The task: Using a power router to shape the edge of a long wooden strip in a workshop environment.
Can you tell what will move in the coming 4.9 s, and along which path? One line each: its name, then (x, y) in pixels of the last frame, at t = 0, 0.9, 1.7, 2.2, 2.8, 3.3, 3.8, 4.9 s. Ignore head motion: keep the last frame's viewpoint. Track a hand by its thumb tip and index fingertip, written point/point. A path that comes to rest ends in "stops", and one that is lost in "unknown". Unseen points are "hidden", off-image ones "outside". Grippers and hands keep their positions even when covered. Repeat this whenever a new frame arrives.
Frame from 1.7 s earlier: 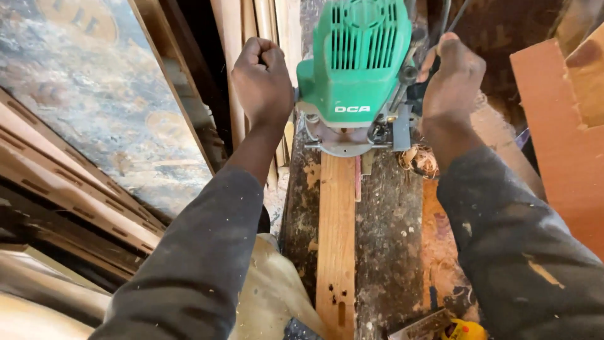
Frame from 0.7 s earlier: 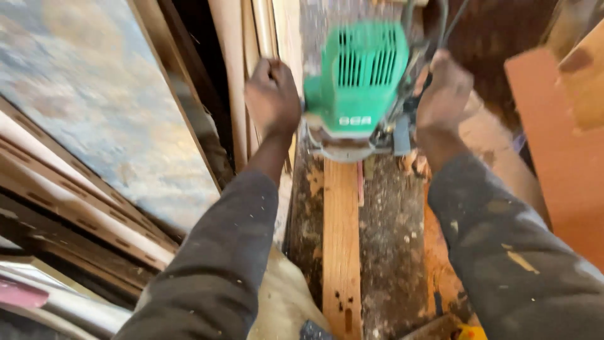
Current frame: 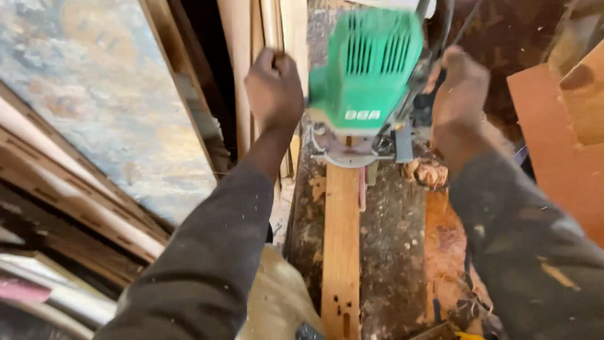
green DCA power router: (366, 85) (367, 99) (368, 103) (367, 116) (368, 110) (372, 116) (368, 103) (365, 102)
left hand: (281, 63)/(295, 67) (288, 76)/(301, 79) (283, 80)/(297, 87) (284, 90)/(289, 103) (278, 88)/(288, 98) (285, 95)/(297, 101) (277, 83)/(289, 91) (277, 79)/(291, 77)
right hand: (454, 54)/(441, 83) (446, 68)/(431, 89) (444, 73)/(428, 99) (450, 76)/(433, 103) (464, 73)/(438, 94) (459, 82)/(439, 103) (465, 71)/(443, 94) (459, 64)/(424, 78)

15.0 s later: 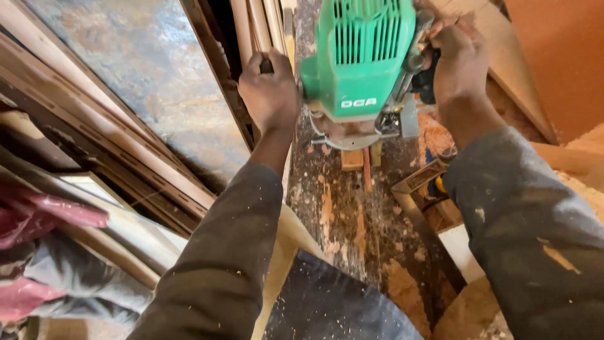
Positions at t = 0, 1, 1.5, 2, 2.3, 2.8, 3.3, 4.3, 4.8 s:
green DCA power router: (361, 77) (351, 80) (354, 83) (357, 82) (363, 82) (365, 79) (362, 76) (367, 73) (344, 74)
left hand: (270, 58)/(281, 83) (268, 61)/(280, 86) (273, 56)/(275, 71) (273, 57)/(284, 77) (274, 55)/(285, 78) (272, 54)/(285, 70) (273, 59)/(283, 80) (274, 46)/(286, 66) (263, 57)/(276, 77)
right hand: (435, 49)/(429, 48) (431, 42)/(425, 47) (436, 40)/(436, 35) (435, 40)/(439, 59) (445, 38)/(444, 51) (447, 37)/(440, 58) (445, 37)/(429, 52) (450, 28)/(449, 40) (436, 25)/(433, 36)

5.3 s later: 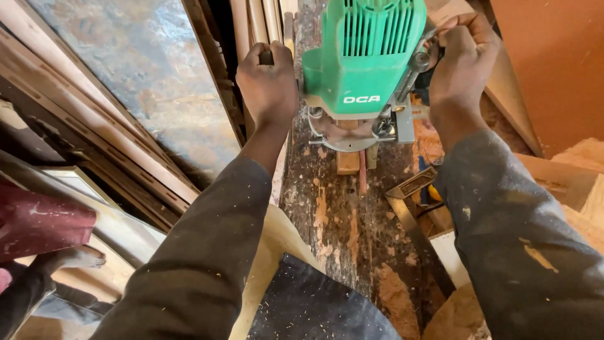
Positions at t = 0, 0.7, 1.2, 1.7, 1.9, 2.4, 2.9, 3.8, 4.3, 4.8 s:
green DCA power router: (364, 72) (368, 65) (362, 81) (369, 60) (362, 74) (371, 66) (360, 78) (354, 75) (356, 63) (356, 68)
left hand: (275, 45)/(286, 63) (275, 38)/(286, 50) (282, 51)/(289, 74) (276, 33)/(287, 53) (279, 46)/(288, 69) (275, 38)/(287, 57) (278, 51)/(287, 69) (275, 52)/(281, 73) (271, 34)/(269, 62) (274, 44)/(279, 65)
right hand: (447, 36)/(444, 37) (455, 29)/(457, 37) (438, 42)/(437, 52) (454, 27)/(454, 35) (444, 35)/(442, 44) (452, 32)/(448, 38) (435, 43)/(434, 49) (428, 38)/(428, 47) (449, 14)/(459, 21) (435, 26)/(441, 37)

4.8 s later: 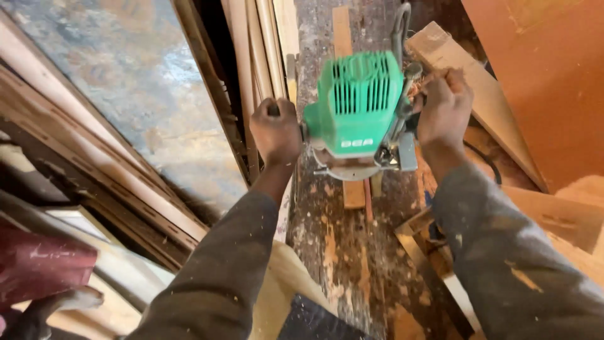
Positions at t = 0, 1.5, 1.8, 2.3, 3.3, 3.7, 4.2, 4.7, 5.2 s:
green DCA power router: (359, 117) (365, 110) (369, 107) (369, 104) (366, 104) (368, 100) (366, 106) (369, 92) (362, 109)
left hand: (278, 95)/(284, 114) (288, 89)/(295, 106) (289, 84)/(295, 100) (286, 79)/(290, 100) (287, 82)/(289, 102) (286, 79)/(292, 95) (286, 83)/(289, 100) (284, 70)/(284, 93) (288, 87)/(292, 102)
right hand: (430, 79)/(438, 90) (434, 80)/(433, 89) (436, 80)/(438, 88) (445, 73)/(435, 80) (439, 72)/(436, 81) (441, 70)/(437, 77) (438, 71)/(433, 82) (446, 56)/(445, 69) (431, 77)/(429, 88)

